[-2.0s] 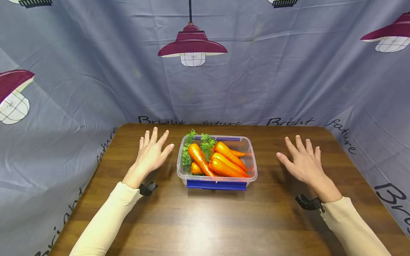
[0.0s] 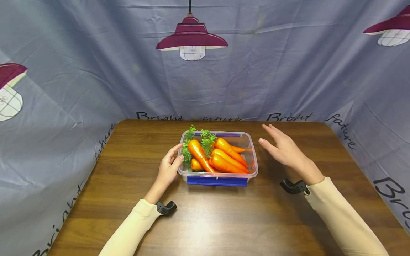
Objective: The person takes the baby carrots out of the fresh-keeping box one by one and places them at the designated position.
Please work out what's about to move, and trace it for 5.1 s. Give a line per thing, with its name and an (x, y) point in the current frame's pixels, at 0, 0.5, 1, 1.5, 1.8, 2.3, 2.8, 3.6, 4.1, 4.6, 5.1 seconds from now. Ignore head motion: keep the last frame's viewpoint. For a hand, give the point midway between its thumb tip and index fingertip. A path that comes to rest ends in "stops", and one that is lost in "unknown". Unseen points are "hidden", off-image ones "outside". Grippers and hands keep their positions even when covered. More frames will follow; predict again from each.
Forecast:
orange carrot with green top: (229, 151) (229, 151) (229, 151) (228, 151) (229, 148) (247, 130) (274, 140) (269, 153) (269, 153) (269, 153) (266, 151)
right hand: (266, 132) (230, 139) (226, 144) (226, 146) (226, 142) (250, 118) (277, 128) (272, 143) (273, 143) (273, 143) (279, 133)

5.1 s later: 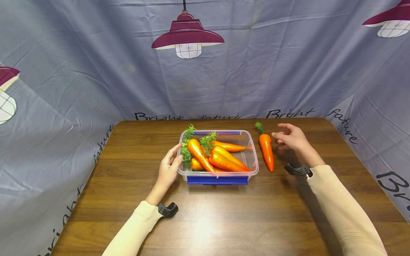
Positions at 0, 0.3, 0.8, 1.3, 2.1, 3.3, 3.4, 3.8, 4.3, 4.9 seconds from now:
orange carrot with green top: (229, 156) (229, 156) (229, 156) (229, 156) (226, 156) (225, 150) (225, 148) (226, 145) (239, 131) (274, 134)
right hand: (279, 130) (273, 124) (250, 127) (233, 140) (227, 154) (226, 143) (227, 142) (229, 138) (245, 121) (280, 125)

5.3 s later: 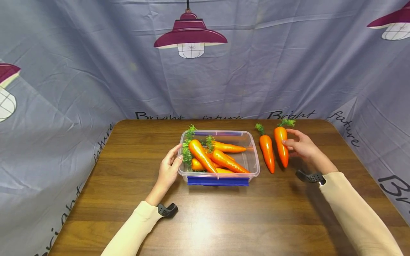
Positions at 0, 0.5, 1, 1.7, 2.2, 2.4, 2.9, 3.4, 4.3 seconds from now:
right hand: (289, 136) (286, 144) (287, 143) (288, 143) (294, 140) (293, 136) (267, 128) (238, 137) (226, 153)

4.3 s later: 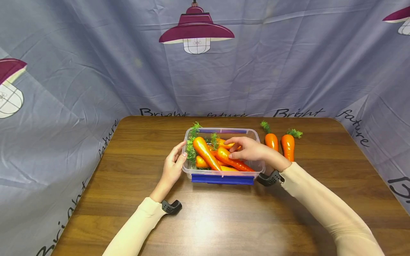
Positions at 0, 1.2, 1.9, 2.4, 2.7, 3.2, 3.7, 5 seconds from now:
orange carrot with green top: (233, 159) (232, 157) (243, 145) (269, 136) (298, 143) (303, 151) (295, 151) (296, 151)
right hand: (230, 151) (228, 151) (241, 136) (272, 124) (301, 132) (309, 142) (300, 142) (306, 140)

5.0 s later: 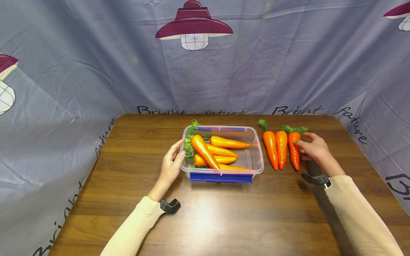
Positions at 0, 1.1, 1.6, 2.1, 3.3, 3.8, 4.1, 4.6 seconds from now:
orange carrot with green top: (204, 151) (204, 151) (204, 151) (203, 151) (203, 151) (204, 151) (204, 150) (230, 139)
right hand: (305, 137) (245, 122) (212, 132) (202, 139) (205, 142) (203, 144) (203, 142) (230, 129)

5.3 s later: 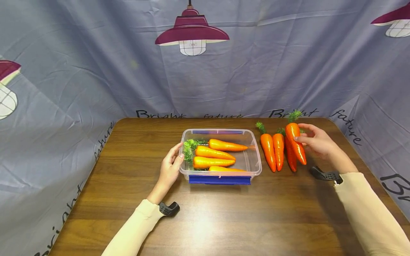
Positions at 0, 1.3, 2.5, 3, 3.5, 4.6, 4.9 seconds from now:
orange carrot with green top: (296, 142) (305, 153) stops
right hand: (298, 132) (314, 144) (316, 143) (316, 137) (279, 128) (231, 149) (224, 158)

